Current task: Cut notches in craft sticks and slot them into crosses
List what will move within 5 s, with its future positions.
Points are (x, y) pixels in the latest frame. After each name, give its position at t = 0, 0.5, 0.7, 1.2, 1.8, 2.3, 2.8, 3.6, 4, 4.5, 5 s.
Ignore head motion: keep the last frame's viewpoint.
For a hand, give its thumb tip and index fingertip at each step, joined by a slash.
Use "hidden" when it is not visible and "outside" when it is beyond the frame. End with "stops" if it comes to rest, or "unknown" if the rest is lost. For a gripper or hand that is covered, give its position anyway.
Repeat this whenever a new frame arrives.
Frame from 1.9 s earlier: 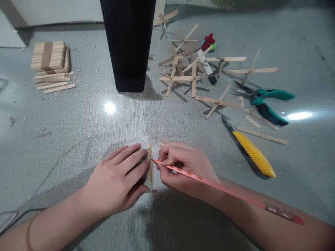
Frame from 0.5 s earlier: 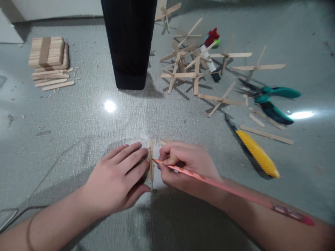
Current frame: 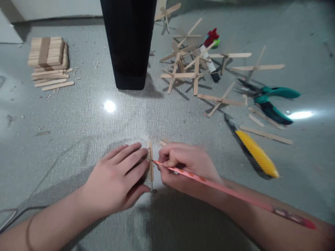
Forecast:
pink pencil: (219, 187) (217, 184) (218, 186) (218, 184) (188, 202) (195, 200) (193, 204) (193, 200) stops
clear triangle ruler: (146, 163) (145, 163) (145, 163) (145, 163) (145, 164) (148, 173) (148, 173) (148, 169) stops
left hand: (150, 185)/(150, 163) (149, 184)/(149, 163) (149, 184)/(150, 164) (150, 185)/(150, 163) (149, 186)/(149, 161) (150, 183)/(146, 162) (145, 176)/(149, 170) (146, 179)/(153, 168) (145, 181)/(152, 168) (143, 178)/(150, 169) (144, 177)/(151, 167)
right hand: (164, 163)/(177, 173) (162, 159)/(175, 169) (163, 161)/(176, 172) (161, 160)/(175, 170) (161, 163)/(151, 160) (166, 162)/(156, 165) (161, 163)/(151, 161) (166, 163)/(159, 171) (164, 164)/(156, 171) stops

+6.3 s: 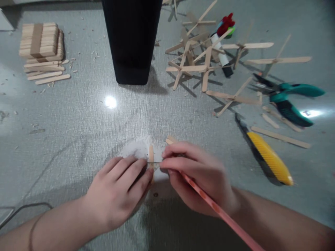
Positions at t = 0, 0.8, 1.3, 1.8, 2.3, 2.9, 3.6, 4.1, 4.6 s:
pink pencil: (209, 201) (225, 187) (225, 188) (224, 187) (223, 186) (224, 186) (224, 192) (223, 189) (225, 185)
right hand: (171, 167)/(161, 173) (162, 164)/(175, 174) (162, 165)/(175, 177) (162, 165)/(175, 177) (162, 164)/(175, 176) (161, 163)/(173, 176) (160, 162)/(162, 169) (159, 161)/(161, 168) (161, 164)/(167, 172)

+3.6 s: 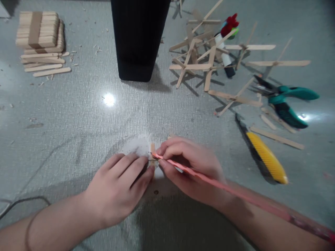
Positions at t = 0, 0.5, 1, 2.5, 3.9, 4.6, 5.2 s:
pink pencil: (228, 189) (226, 186) (229, 182) (228, 189) (227, 188) (228, 189) (238, 185)
left hand: (148, 176)/(152, 167) (149, 178)/(151, 174) (149, 178)/(152, 173) stops
right hand: (162, 160)/(165, 166) (161, 159)/(163, 165) (164, 161)/(170, 169) (166, 167)/(176, 176) (164, 167)/(176, 177) (164, 166)/(176, 176) (185, 165)/(161, 163)

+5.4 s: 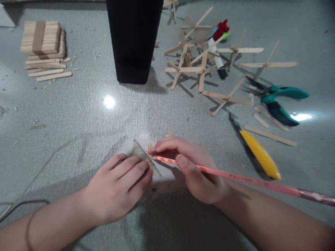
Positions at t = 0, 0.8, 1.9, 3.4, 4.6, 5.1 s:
pink pencil: (228, 176) (225, 174) (225, 177) (218, 181) (227, 178) (230, 179)
clear triangle ruler: (142, 158) (142, 153) (143, 154) (143, 154) (142, 154) (135, 154)
left hand: (145, 180)/(152, 174) (143, 172)/(149, 168) (146, 172)/(151, 167) (146, 172)/(149, 169) (145, 174)/(148, 169) (137, 167)/(137, 162)
right hand: (176, 157)/(156, 157) (177, 157)/(158, 160) (180, 158)/(162, 164) (163, 164)/(173, 174) (162, 164)/(173, 172) (162, 161)/(168, 167)

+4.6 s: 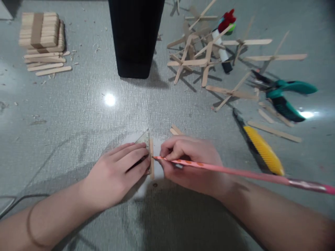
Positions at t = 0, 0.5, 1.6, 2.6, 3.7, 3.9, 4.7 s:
pink pencil: (230, 172) (233, 172) (169, 117) (163, 121) stops
yellow utility knife: (260, 145) (260, 145) (260, 145) (251, 135) (210, 203) (206, 215) (188, 184)
clear triangle ruler: (143, 149) (136, 149) (134, 159) (124, 153) (132, 161) stops
left hand: (146, 169)/(149, 164) (138, 162)/(138, 157) (137, 163)/(149, 154) (128, 147)/(128, 134) (132, 163)/(143, 157) (133, 163)/(144, 159) (129, 161)/(140, 154)
right hand: (164, 159)/(175, 166) (163, 156)/(170, 162) (174, 143)/(168, 137) (236, 132)/(237, 123) (175, 163)/(168, 151) (173, 172)/(165, 167) (161, 154)/(155, 144)

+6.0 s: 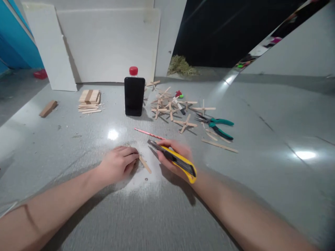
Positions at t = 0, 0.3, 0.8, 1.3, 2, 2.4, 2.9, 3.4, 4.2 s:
yellow utility knife: (175, 160) (178, 165) (181, 162) (173, 172) (172, 172) (169, 172) (165, 174) (168, 175) (169, 177)
left hand: (134, 160)/(141, 158) (135, 161)/(141, 159) (135, 161)/(142, 158) (136, 162)/(142, 157) (137, 164)/(142, 160) (138, 164)/(143, 159) (139, 168)/(142, 162) stops
right hand: (158, 153)/(156, 147) (154, 156)/(153, 152) (155, 153)/(152, 152) (152, 163)/(147, 161) (152, 162)/(146, 161) (152, 162)/(146, 163) (149, 164)/(142, 164) (152, 164)/(144, 164) (154, 166)/(147, 166)

